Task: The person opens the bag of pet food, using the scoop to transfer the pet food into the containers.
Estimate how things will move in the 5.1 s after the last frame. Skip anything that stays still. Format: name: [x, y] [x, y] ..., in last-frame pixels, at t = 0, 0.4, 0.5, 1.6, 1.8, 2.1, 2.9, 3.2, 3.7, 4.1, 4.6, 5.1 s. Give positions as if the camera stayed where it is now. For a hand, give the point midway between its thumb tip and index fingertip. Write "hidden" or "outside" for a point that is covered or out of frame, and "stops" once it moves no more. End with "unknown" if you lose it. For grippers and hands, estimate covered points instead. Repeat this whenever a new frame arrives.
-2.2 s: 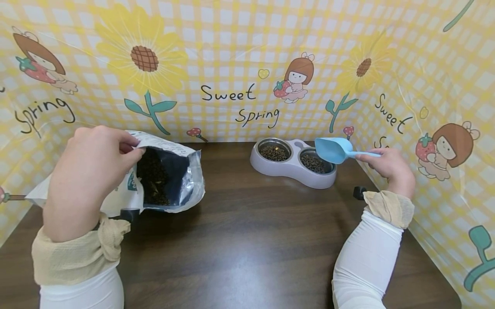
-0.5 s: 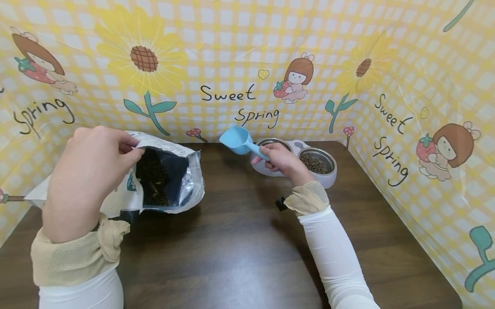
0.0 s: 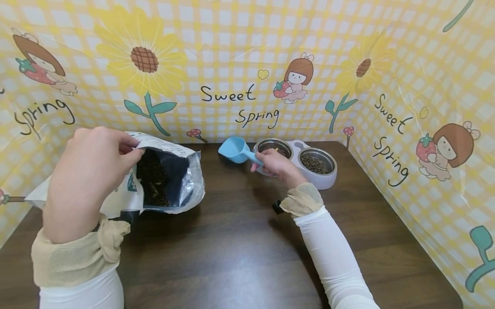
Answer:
right hand: [246, 161] [245, 167] [244, 170] [242, 183] [242, 182] [244, 181] [243, 164] [220, 159] [198, 187] [196, 189] [194, 187] [195, 175]

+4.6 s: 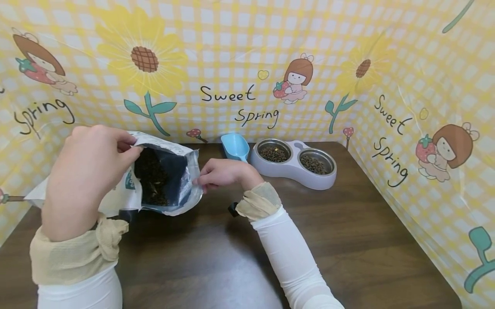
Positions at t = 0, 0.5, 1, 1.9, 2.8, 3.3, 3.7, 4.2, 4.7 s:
teal and white pet food bag: [131, 179] [136, 177] [137, 173] [152, 157] [153, 147] stops
left hand: [132, 145] [143, 146] [135, 140] [123, 129] [116, 108] [115, 107] [111, 106] [103, 103] [97, 101]
right hand: [194, 187] [194, 175] [192, 152] [200, 124] [199, 105] [202, 96] [199, 95] [200, 103] [197, 108]

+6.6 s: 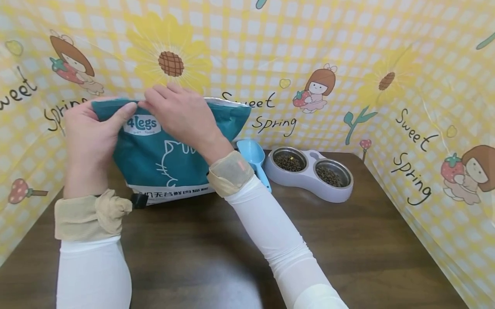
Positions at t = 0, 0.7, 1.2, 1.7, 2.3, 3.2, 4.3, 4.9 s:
right hand: [142, 106] [148, 111] [155, 111] [162, 114] [171, 114] [180, 112] [196, 108] [209, 98]

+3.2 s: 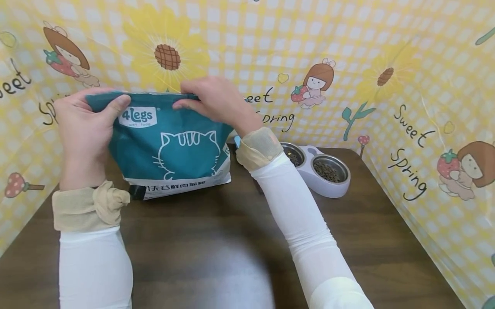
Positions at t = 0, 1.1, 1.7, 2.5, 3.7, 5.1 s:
teal and white pet food bag: [169, 144] [168, 144] [166, 143] [158, 144] [160, 131] [146, 130]
left hand: [120, 94] [118, 92] [116, 92] [104, 93] [104, 78] [78, 82]
right hand: [176, 107] [193, 103] [206, 93] [219, 97] [206, 85] [190, 81]

